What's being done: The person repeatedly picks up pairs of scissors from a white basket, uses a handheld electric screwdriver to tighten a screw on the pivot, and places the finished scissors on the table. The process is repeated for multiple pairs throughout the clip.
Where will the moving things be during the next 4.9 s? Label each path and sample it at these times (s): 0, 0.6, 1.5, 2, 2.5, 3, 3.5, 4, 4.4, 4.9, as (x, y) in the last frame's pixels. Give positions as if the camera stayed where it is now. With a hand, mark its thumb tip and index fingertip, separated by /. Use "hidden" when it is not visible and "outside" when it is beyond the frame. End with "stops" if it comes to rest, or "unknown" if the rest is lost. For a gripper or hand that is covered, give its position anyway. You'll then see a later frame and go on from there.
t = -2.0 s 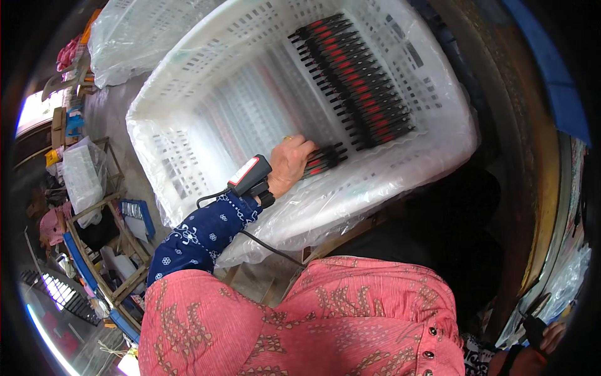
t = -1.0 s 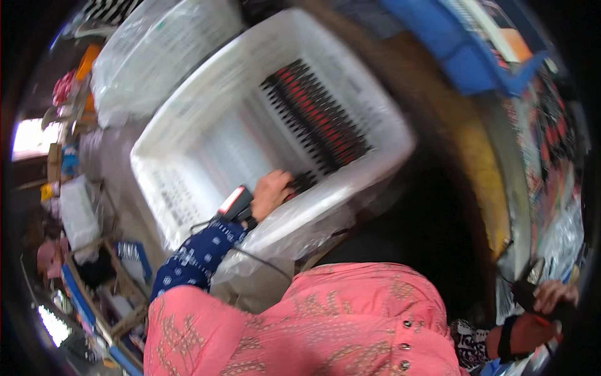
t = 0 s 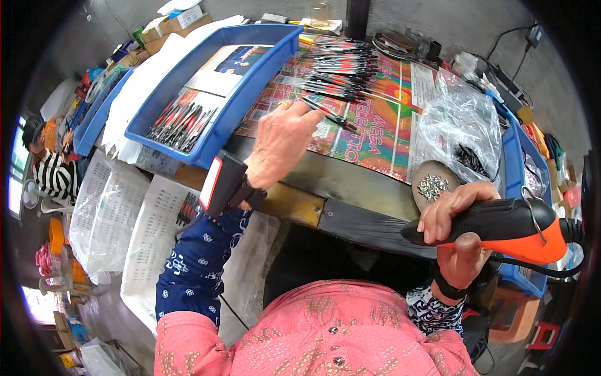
black and orange electric screwdriver: (498, 230) (504, 226) (474, 257) (446, 252) (433, 251) (425, 250) (422, 250) (411, 241) (416, 248) (411, 246)
black and red drawing compass: (331, 115) (336, 116) (349, 244) (349, 238) stops
left hand: (313, 125)/(318, 118) (329, 115)/(337, 110) (348, 249)/(349, 243) (351, 244)/(350, 246) stops
right hand: (468, 238)/(460, 198) (476, 238)/(463, 198) (473, 283)/(447, 201) (456, 297)/(414, 198) (455, 297)/(410, 197) (456, 299)/(409, 198) (441, 297)/(395, 198) (439, 298)/(391, 196) (451, 301)/(399, 200) (452, 304)/(397, 201)

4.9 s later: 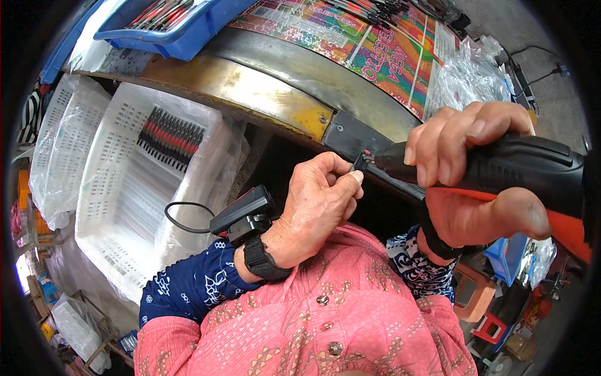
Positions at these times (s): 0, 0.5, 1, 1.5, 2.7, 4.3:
black and orange electric screwdriver: (498, 175) (494, 169) (496, 158) (485, 144) (544, 208) (536, 213)
black and red drawing compass: (359, 164) (360, 165) (359, 165) (358, 166) (262, 26) (255, 31)
black and red drawing compass: hidden hidden hidden hidden outside (451, 105)
left hand: (362, 173)/(358, 178) (362, 173)/(358, 179) (362, 172)/(358, 180) (360, 175)/(355, 184) (260, 33)/(256, 22) (387, 105)/(385, 108)
right hand: (549, 252)/(469, 119) (553, 249)/(466, 114) (557, 239)/(458, 107) (546, 201)/(434, 95) (547, 223)/(510, 157) (537, 236)/(522, 164)

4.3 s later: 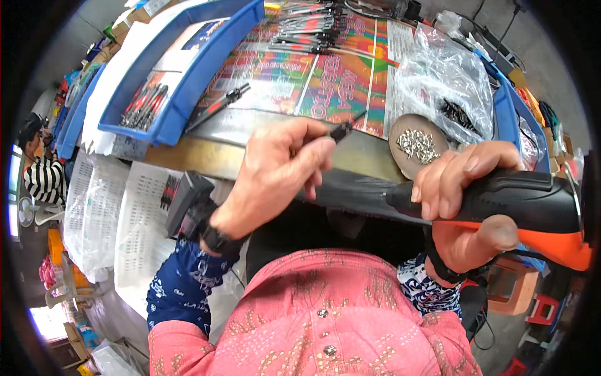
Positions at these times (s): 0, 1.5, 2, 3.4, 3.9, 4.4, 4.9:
black and orange electric screwdriver: (498, 206) (405, 207) (395, 196) (381, 199) (373, 178) (343, 186) (462, 214)
black and red drawing compass: (336, 134) (299, 212) (298, 208) (304, 209) (307, 206) (310, 209) (287, 192)
left hand: (324, 143)/(329, 143) (330, 209)/(331, 215) (332, 211)/(330, 218) (330, 209)/(330, 218) (332, 209)/(330, 218) (330, 209)/(330, 219) (303, 195)/(294, 181)
right hand: (497, 238)/(470, 150) (431, 270)/(388, 149) (430, 268)/(374, 142) (460, 305)/(365, 157) (454, 269)/(350, 147) (316, 231)/(326, 121) (512, 300)/(439, 153)

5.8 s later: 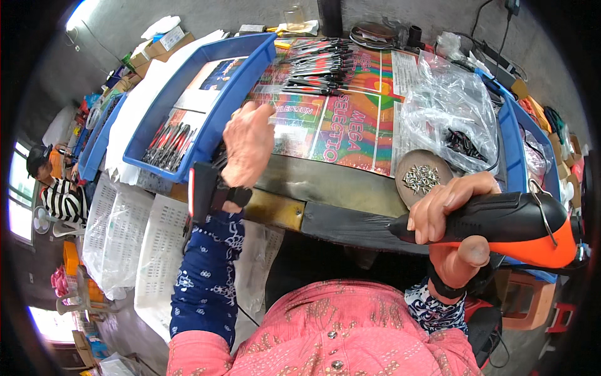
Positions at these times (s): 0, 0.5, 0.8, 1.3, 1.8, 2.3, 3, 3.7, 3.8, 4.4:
black and orange electric screwdriver: (490, 227) (499, 208) (495, 204) (496, 205) (477, 243) (435, 271) (405, 254) (397, 253) (397, 253) (386, 250)
black and red drawing compass: (311, 91) (311, 91) (317, 93) (318, 100) (342, 156) (338, 241) (344, 238) stops
left hand: (270, 124)/(268, 111) (307, 98)/(307, 87) (308, 99)/(309, 89) (315, 105)/(312, 95) (333, 171)/(329, 163) (335, 247)/(334, 249) (342, 246)/(343, 251) stops
right hand: (479, 257)/(455, 193) (473, 241)/(471, 179) (467, 236)/(467, 177) (473, 229)/(461, 179) (466, 295)/(462, 204) (410, 320)/(411, 222) (400, 308)/(387, 212) (404, 315)/(378, 214) (404, 314)/(376, 213) (409, 318)/(372, 211)

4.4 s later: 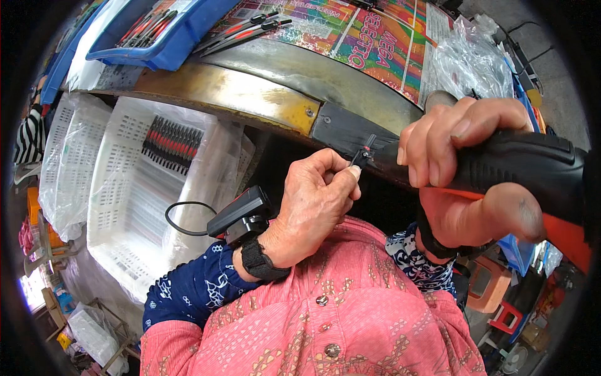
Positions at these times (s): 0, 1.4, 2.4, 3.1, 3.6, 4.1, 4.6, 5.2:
black and orange electric screwdriver: (498, 172) (486, 154) (505, 172) (549, 208) (551, 194) (545, 179) (540, 178) (554, 205)
black and red drawing compass: (359, 160) (358, 161) (358, 161) (268, 33) hidden hidden hidden (250, 38)
black and red drawing compass: hidden hidden hidden outside outside (357, 0) (359, 13) (397, 67)
left hand: (360, 168)/(356, 178) (359, 168)/(355, 178) (358, 169)/(348, 165) (261, 45)/(257, 34) (313, 5)/outside (345, 5)/outside (349, 12)/(346, 7) (379, 75)/(374, 76)
right hand: (518, 263)/(472, 120) (542, 264)/(465, 107) (549, 248)/(450, 91) (554, 246)/(515, 147) (548, 221)/(517, 145) (541, 193)/(511, 142) (521, 195)/(510, 140) (555, 233)/(523, 156)

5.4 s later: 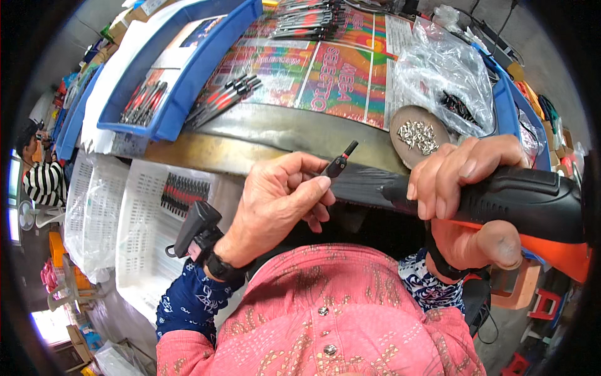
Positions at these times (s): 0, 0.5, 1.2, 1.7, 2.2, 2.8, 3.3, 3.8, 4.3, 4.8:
black and orange electric screwdriver: (496, 204) (450, 216) (403, 196) (399, 185) (387, 181) (388, 190) (384, 179) (343, 161) (348, 165) (468, 198)
black and red drawing compass: (332, 169) (323, 197) (326, 193) (326, 193) (327, 194) (325, 194) (326, 195) (326, 195) (328, 194) (287, 168)
left hand: (327, 176)/(332, 171) (326, 201)/(327, 205) (330, 201)/(330, 207) (330, 201)/(330, 207) (330, 202)/(331, 209) (330, 199)/(330, 207) (331, 202)/(331, 208) (328, 200)/(328, 210) (334, 206)/(334, 202) (295, 177)/(284, 167)
right hand: (505, 263)/(466, 160) (442, 291)/(409, 162) (422, 284)/(375, 150) (422, 283)/(361, 142) (430, 292)/(354, 137) (466, 314)/(357, 148) (474, 293)/(356, 139) (403, 279)/(323, 122) (330, 205)/(326, 105) (519, 269)/(418, 127)

